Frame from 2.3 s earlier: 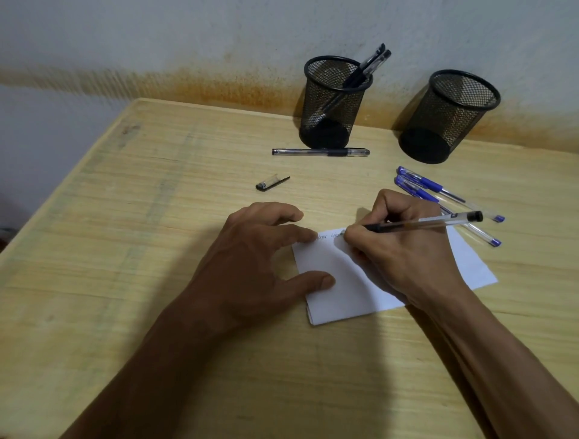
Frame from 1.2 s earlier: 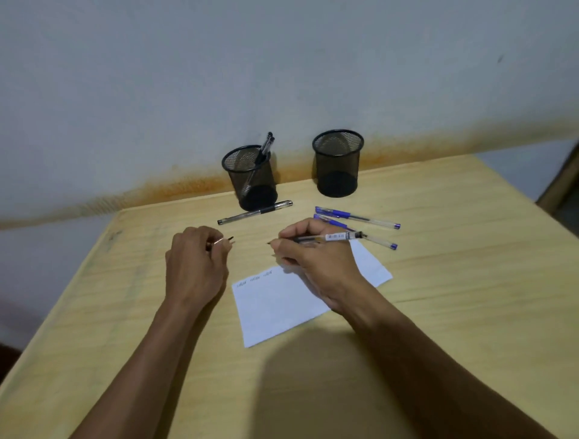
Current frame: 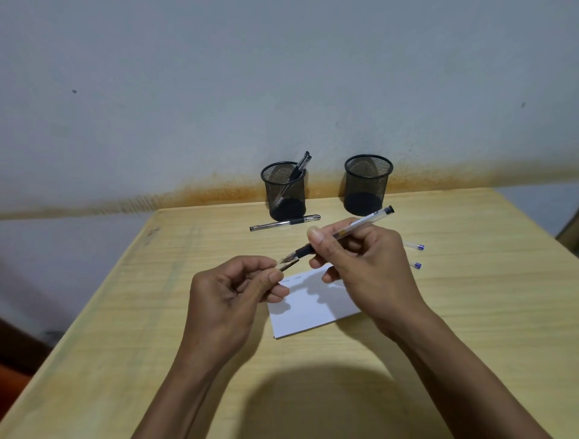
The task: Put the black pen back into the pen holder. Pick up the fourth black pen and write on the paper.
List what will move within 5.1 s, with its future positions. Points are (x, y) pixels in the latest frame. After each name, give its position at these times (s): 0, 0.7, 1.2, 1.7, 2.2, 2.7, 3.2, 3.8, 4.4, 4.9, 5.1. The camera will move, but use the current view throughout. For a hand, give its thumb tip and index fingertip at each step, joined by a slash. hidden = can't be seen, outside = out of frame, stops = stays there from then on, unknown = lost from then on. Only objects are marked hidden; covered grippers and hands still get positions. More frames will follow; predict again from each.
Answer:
black gel pen with white label: (337, 234) (335, 237) (315, 244) (314, 196) (302, 167) (293, 181) stops
black gel pen with smoky barrel: (285, 223) (285, 223) (285, 223) (285, 223) (285, 223) (285, 223) (287, 222) (331, 205) (355, 231) (414, 198) (395, 223)
clear pen cap with black clip: (283, 265) (275, 262) (275, 254) (310, 171) (316, 146) (306, 160) stops
clear pen cap with black clip: (311, 218) (311, 218) (311, 218) (311, 218) (311, 218) (311, 218) (311, 228) (309, 243) (310, 261) (249, 252) (269, 249)
left hand: (276, 272)/(275, 265) (272, 260)/(279, 257) (267, 255)/(270, 248) (279, 201)/(270, 181) (287, 174)/(260, 161) (286, 174)/(261, 161) (286, 175)/(262, 163) (273, 206)/(263, 191) (310, 262)/(315, 258) (245, 254)/(250, 250) (264, 245)/(265, 252)
right hand: (314, 233)/(314, 238) (304, 238)/(307, 243) (307, 248)/(306, 233) (308, 179)/(312, 180) (307, 149)/(310, 159) (316, 167)/(318, 174) (296, 215)/(303, 215) (318, 223)/(323, 227) (330, 235)/(330, 242) (384, 203)/(379, 217) (366, 225)/(362, 240)

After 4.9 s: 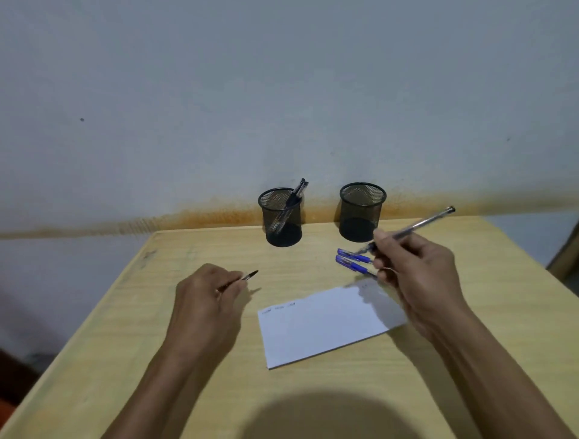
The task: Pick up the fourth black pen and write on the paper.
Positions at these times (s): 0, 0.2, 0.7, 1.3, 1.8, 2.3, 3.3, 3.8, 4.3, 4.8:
black gel pen with smoky barrel: (404, 231) (387, 254) (382, 260) (338, 279) (339, 288) (340, 287) (344, 286) (362, 278) (356, 278) (354, 267)
clear pen cap with black clip: (244, 278) (264, 274) stops
left hand: (240, 281)/(245, 278) (259, 272)/(260, 279) (270, 271)/(260, 259) (297, 353)/(280, 314) (296, 350)/(283, 312) (296, 351)/(284, 312) (295, 351)/(283, 311) (296, 351)/(284, 311) (262, 290)/(258, 280) (261, 270)/(260, 272)
right hand: (376, 234)/(371, 247) (359, 256)/(355, 270) (356, 263)/(352, 272) (308, 302)/(310, 296) (305, 303)/(315, 302) (306, 304)/(316, 303) (311, 304)/(320, 304) (324, 283)/(329, 273) (321, 276)/(320, 266) (329, 264)/(329, 263)

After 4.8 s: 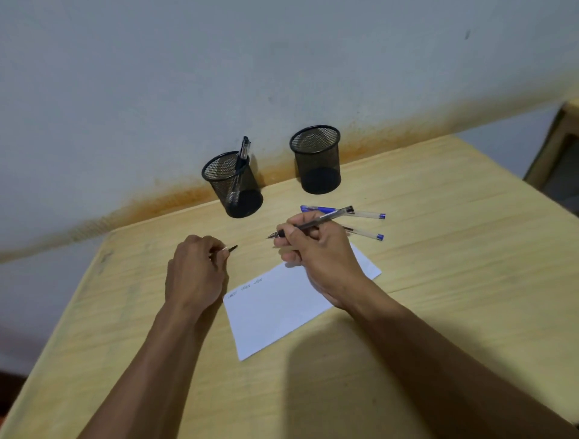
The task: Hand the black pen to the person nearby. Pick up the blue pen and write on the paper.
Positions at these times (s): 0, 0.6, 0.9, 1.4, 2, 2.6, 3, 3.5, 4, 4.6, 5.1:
black gel pen with smoky barrel: (311, 224) (291, 219) (289, 223) (272, 224) (252, 218) (295, 199) (428, 171) outside outside hidden hidden
clear pen cap with black clip: (227, 251) (240, 250) (235, 254) (229, 258) (213, 259) (250, 241) (360, 218) outside hidden hidden hidden
left hand: (221, 247)/(223, 249) (230, 258)/(233, 248) (229, 260)/(234, 250) (216, 269)/(221, 256) (199, 271)/(203, 257) (250, 244)/(253, 228) (359, 230)/(365, 213) outside outside outside outside
right hand: (286, 226)/(286, 225) (273, 221)/(269, 218) (270, 222)/(268, 221) (251, 225)/(250, 226) (227, 225)/(231, 225) (269, 207)/(269, 209) (408, 175)/(403, 189) outside outside outside outside

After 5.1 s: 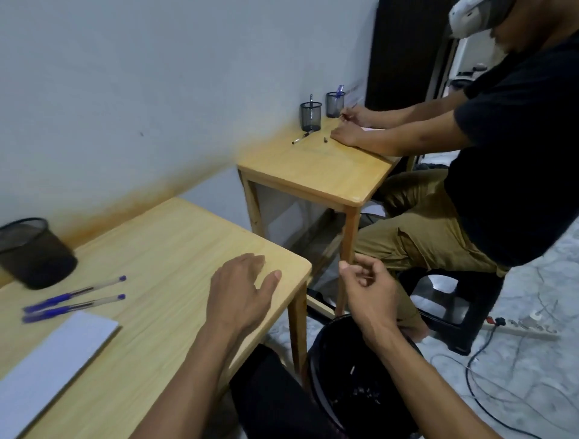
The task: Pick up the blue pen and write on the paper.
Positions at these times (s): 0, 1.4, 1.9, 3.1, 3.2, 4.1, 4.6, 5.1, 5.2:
blue gel pen: (74, 308) (15, 304) outside (49, 305) (44, 308) (18, 349) (40, 346) (32, 346) (35, 346)
clear pen cap with blue clip: (35, 318) outside outside outside outside outside stops
left hand: (278, 270)/(262, 257) outside outside outside outside outside outside stops
right hand: (345, 263)/(353, 257) (45, 296)/(48, 301) outside (20, 320)/(22, 329) (16, 322)/(22, 332) outside outside/(8, 388) outside/(10, 392) outside/(11, 391)

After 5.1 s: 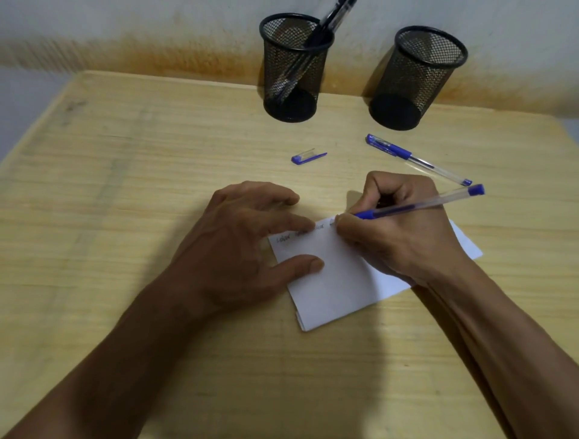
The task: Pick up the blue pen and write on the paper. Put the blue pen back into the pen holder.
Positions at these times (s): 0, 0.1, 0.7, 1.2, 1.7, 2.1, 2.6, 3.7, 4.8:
blue gel pen: (412, 205) (413, 206) (415, 204) (419, 203) (418, 204) (446, 189) (436, 189) (530, 150) (471, 143)
clear pen cap with blue clip: (308, 157) (308, 157) (308, 157) (308, 157) (308, 157) (308, 157) (315, 150) (398, 188) (419, 128)
left hand: (319, 262)/(314, 224) (319, 260)/(313, 223) (319, 260)/(313, 224) (318, 261)/(313, 224) (317, 259)/(312, 223) (320, 256)/(310, 221) (305, 144)/(293, 157) (383, 192)/(403, 186) (407, 119)/(412, 111)
right hand: (340, 220)/(357, 223) (342, 219)/(359, 223) (343, 216)/(362, 218) (347, 219)/(367, 221) (348, 217)/(370, 219) (371, 194)/(386, 185) (368, 183)/(384, 180) (480, 143)/(465, 152) (432, 149)/(434, 124)

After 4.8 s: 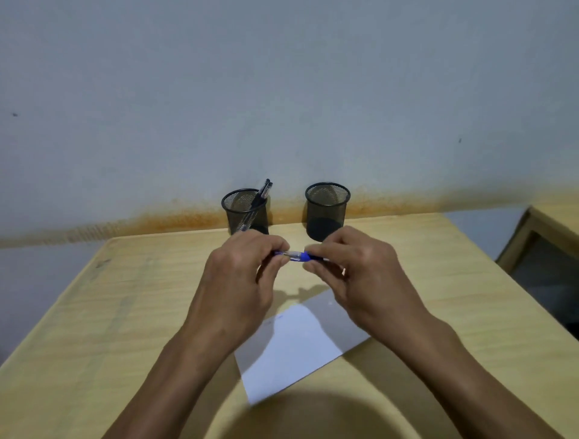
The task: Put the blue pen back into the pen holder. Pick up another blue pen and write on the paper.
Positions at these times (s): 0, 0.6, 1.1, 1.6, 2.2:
blue gel pen: (321, 258) (367, 149) (344, 189) (336, 198) (336, 198)
blue gel pen: (331, 260) (331, 260) (331, 260) (331, 260) (346, 252)
clear pen cap with blue clip: (289, 255) (388, 124) (359, 169) (350, 180) (350, 181)
left hand: (281, 253)/(283, 248) (337, 197)/(304, 177) (339, 200)/(314, 184) (339, 199)/(321, 186) (334, 196)/(301, 179)
right hand: (308, 262)/(307, 249) (371, 138)/(373, 144) (348, 178)/(348, 185) (348, 177)/(349, 182) (340, 251)/(345, 255)

